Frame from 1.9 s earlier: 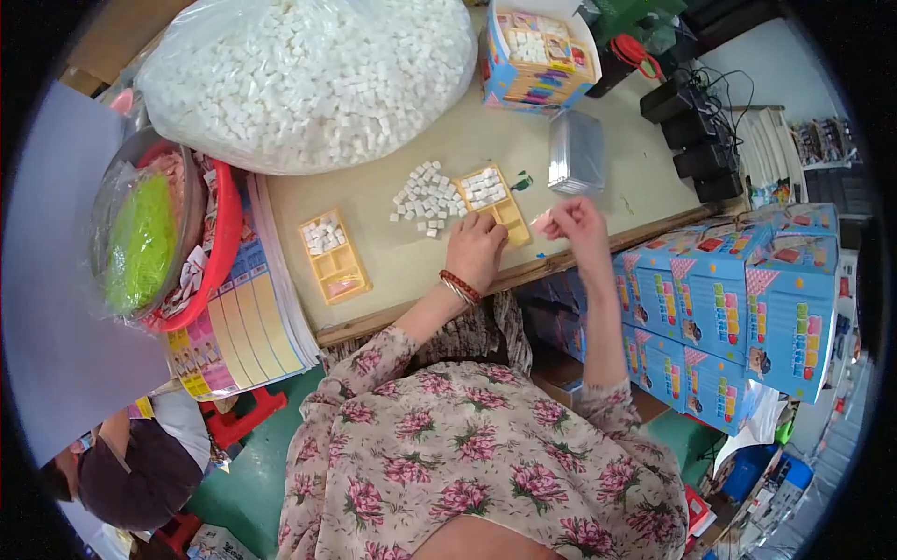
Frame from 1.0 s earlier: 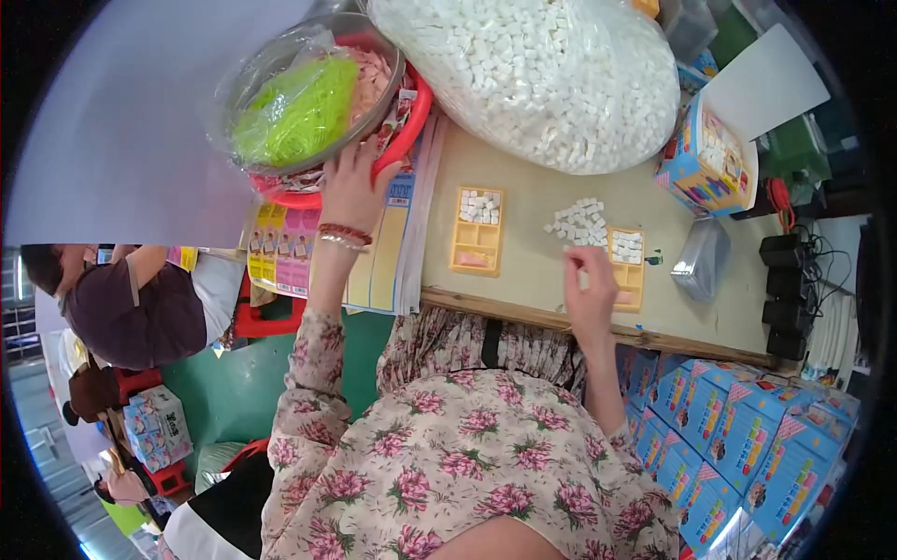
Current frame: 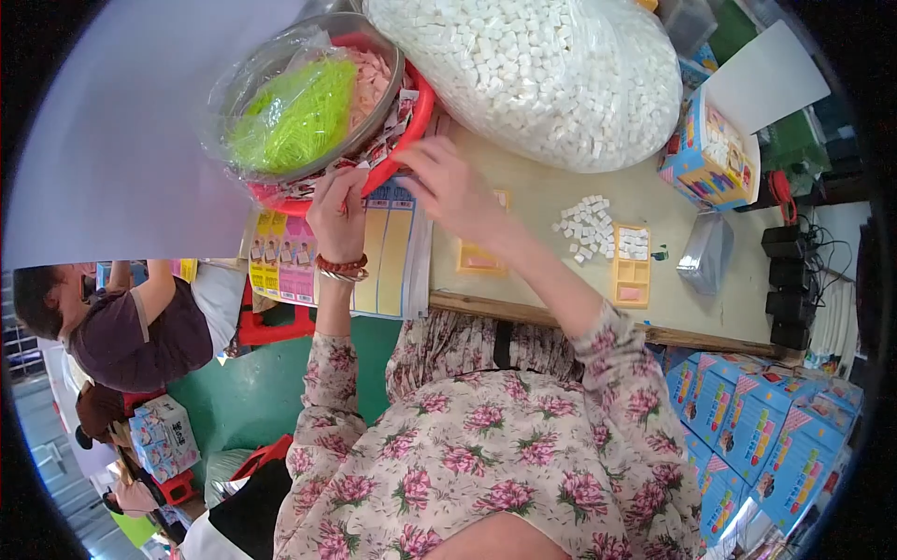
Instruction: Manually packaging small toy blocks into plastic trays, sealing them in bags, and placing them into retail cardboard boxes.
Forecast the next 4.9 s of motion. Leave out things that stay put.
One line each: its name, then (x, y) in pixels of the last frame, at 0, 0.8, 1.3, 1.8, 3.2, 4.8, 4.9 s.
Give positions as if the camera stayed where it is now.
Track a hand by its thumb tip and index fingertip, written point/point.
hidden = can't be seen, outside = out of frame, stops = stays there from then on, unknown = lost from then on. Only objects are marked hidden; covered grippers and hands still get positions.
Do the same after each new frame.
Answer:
yellow compartment tray with white blocks: (482, 238) (482, 238) (482, 238) (504, 232) (506, 227) stops
red and white sachet: hidden (378, 165) (585, 264) (640, 292) (619, 292) (614, 300) (612, 296)
red and white sachet: hidden hidden (384, 189) (480, 227) (527, 251) (513, 250) (513, 250)
red and white sachet: hidden hidden hidden (453, 258) (445, 248) (443, 248) (432, 237)
left hand: (358, 181)/(359, 170) (350, 182)/(352, 169) (348, 204)/(350, 193) (454, 238)/(453, 229) (510, 260)/(507, 248) (437, 252)/(439, 241) (430, 245)/(435, 235)
right hand: (406, 179)/(404, 161) (394, 169)/(382, 159) (584, 265)/(587, 259) (644, 297)/(645, 291) (629, 298)/(634, 292) (626, 294)/(627, 289) (626, 293)/(626, 288)

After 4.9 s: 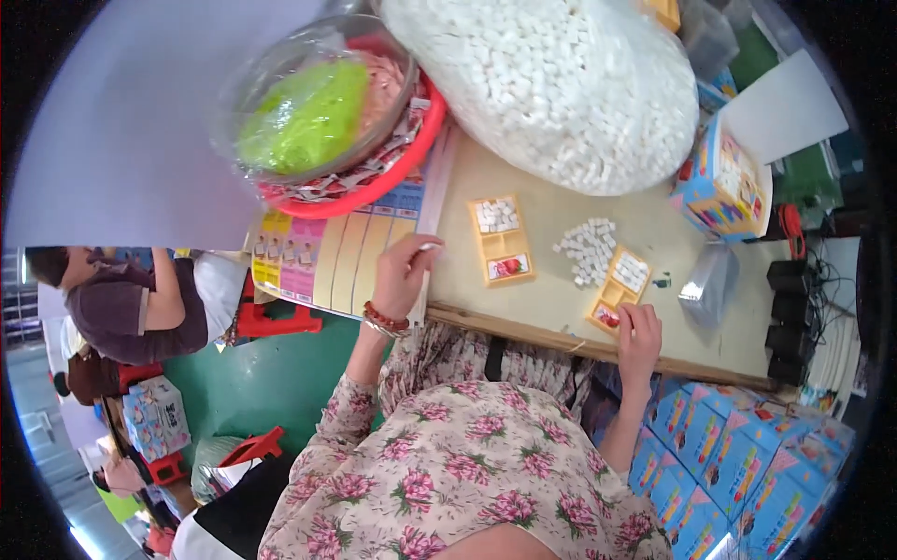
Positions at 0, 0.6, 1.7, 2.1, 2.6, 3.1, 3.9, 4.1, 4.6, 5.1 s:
yellow compartment tray with white blocks: (502, 239) (502, 239) (519, 254) (527, 255) stops
red and white sachet: (507, 266) (507, 266) (518, 283) (525, 289) (525, 289) (525, 289) (525, 289) (525, 289) hidden hidden
stack of clear plastic lids: (709, 284) (709, 284) (703, 268) (699, 276) (706, 276) (452, 251) (470, 235) stops
left hand: (427, 256)/(432, 246) (358, 183)/(357, 168) (517, 301)/(536, 259) (645, 327)/(657, 282) (704, 305)/(679, 258) (449, 265)/(422, 235) (324, 314)/(310, 317) (316, 307)/(318, 306) (326, 301)/(326, 305) (314, 301)/(315, 298)
right hand: (621, 314)/(622, 308) (594, 302)/(596, 299) (684, 273)/(732, 266) (729, 277)/(725, 281) (698, 306)/(695, 295) (509, 294)/(515, 287) (466, 270)/(466, 261) (357, 285)/(348, 279) (317, 279)/(314, 275) (309, 292)/(309, 289)

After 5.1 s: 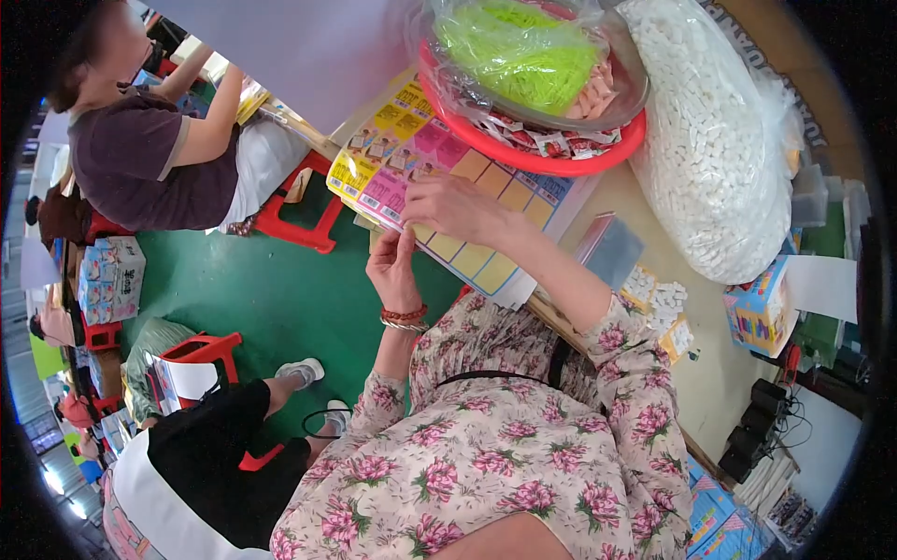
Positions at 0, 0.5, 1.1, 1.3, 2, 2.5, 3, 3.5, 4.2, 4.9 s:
colorful sticker sheets: (442, 193) (439, 179) (438, 180) (439, 177) (438, 175) (440, 175) (442, 174) (444, 186) (441, 188) (449, 194)
left hand: (405, 231)/(405, 229) (411, 216)/(408, 215) (412, 216)/(409, 214) (411, 213)/(409, 211) (412, 213)/(409, 213) (413, 213)/(406, 214) (412, 211)/(408, 212) (400, 229)/(404, 227) (403, 228)/(405, 224) (409, 246)/(399, 241)
right hand: (417, 222)/(415, 217) (425, 214)/(419, 205) (427, 212)/(419, 205) (427, 207)/(418, 203) (424, 204)/(422, 200) (418, 205)/(421, 202) (416, 197)/(417, 191) (407, 217)/(412, 217) (409, 211)/(410, 207) (422, 246)/(422, 223)

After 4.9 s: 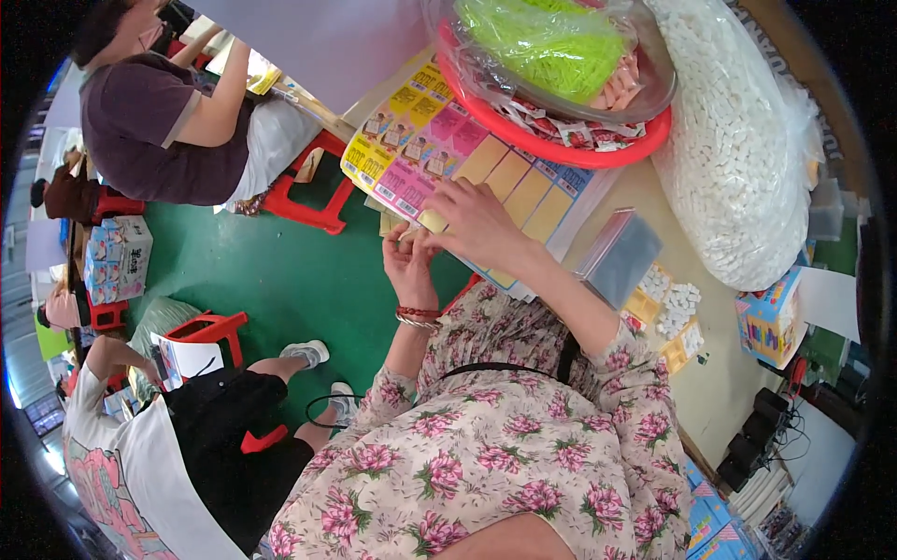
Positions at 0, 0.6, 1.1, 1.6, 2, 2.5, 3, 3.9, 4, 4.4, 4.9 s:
pink label sticker: (433, 171) (439, 161) (438, 160) (438, 166) (441, 167) (443, 153) (446, 143) (448, 162) (446, 165) (432, 161) (428, 155)
colorful sticker sheets: (464, 179) (466, 173) (463, 168) (464, 180) (465, 182) (465, 168) (468, 156) (469, 169) (466, 172) (463, 174) (457, 167)
left hand: (421, 231)/(410, 226) (424, 217)/(429, 205) (427, 221)/(434, 216) (425, 197)/(423, 195) (414, 210)/(416, 211) (419, 202)/(427, 196) (447, 178)/(437, 160) (401, 207)/(354, 213) (396, 215)/(380, 209) (427, 202)/(424, 206) (428, 201)/(425, 200)
right hand: (434, 232)/(436, 209) (496, 250)/(493, 189) (526, 254)/(525, 243) (508, 219)/(509, 210) (482, 200)/(480, 192) (517, 299)/(509, 216) (540, 272)/(537, 199) (555, 227)/(536, 198) (548, 237)/(528, 211) (494, 264)/(483, 242) (441, 189)/(428, 186)

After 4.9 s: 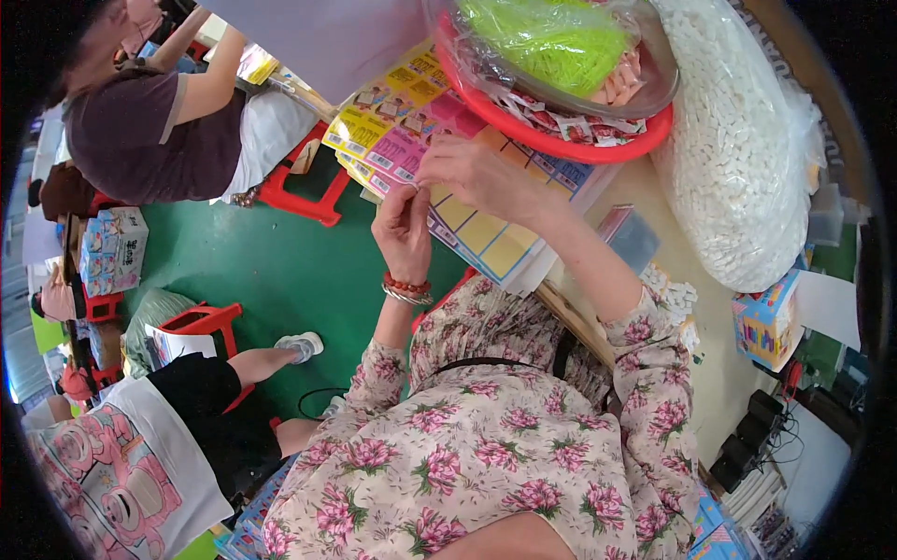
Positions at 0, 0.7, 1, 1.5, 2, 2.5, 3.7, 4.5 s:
left hand: (425, 193)/(422, 192) (424, 195)/(420, 198) (425, 193)/(423, 197) (424, 202)/(417, 202) (422, 198)/(418, 197) (423, 199)/(419, 198) (425, 196)/(431, 199) (369, 205)/(366, 203)
right hand: (438, 181)/(425, 178) (439, 186)/(434, 183) (435, 182)/(432, 180) (433, 184)/(433, 183) (437, 186)/(433, 182) (436, 190)/(436, 187) (440, 198)/(433, 184) (447, 183)/(447, 172)

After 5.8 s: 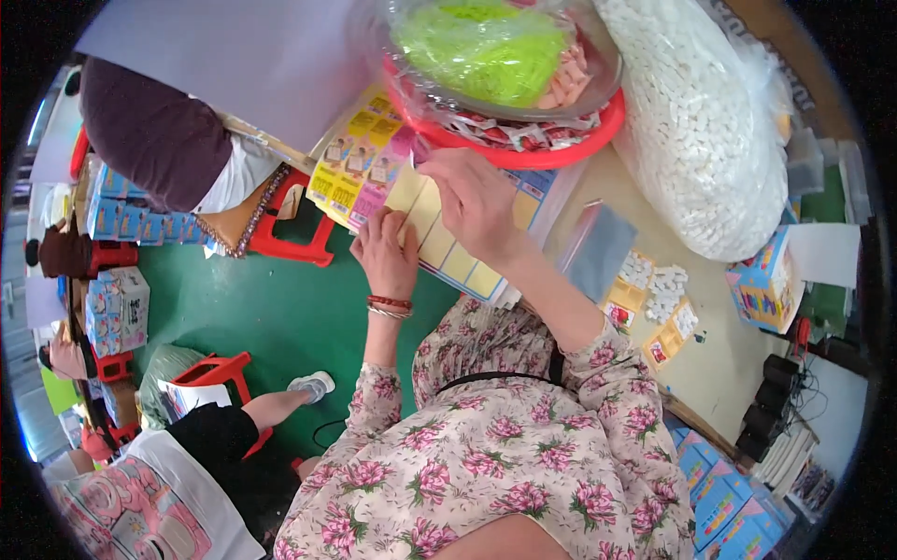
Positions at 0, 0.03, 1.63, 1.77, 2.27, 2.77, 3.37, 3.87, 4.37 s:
pink label sticker: (416, 151) (418, 142) (588, 254) (582, 254) (579, 252) (578, 257) (581, 258) (572, 253) (569, 256)
left hand: (412, 229)/(404, 216) (409, 228)/(401, 215) (558, 217)/(557, 194) (560, 224)/(554, 194) (553, 225)/(546, 215) (571, 238)/(557, 227) (558, 238)/(553, 231) (559, 229)/(547, 211) (567, 243)/(554, 237)
right hand: (427, 182)/(421, 173) (436, 182)/(428, 173) (607, 268)/(605, 285) (606, 267)/(604, 284) (608, 271)/(609, 280) (598, 271)/(604, 284) (604, 273)/(613, 289) (600, 266)/(614, 279) (588, 266)/(601, 274)

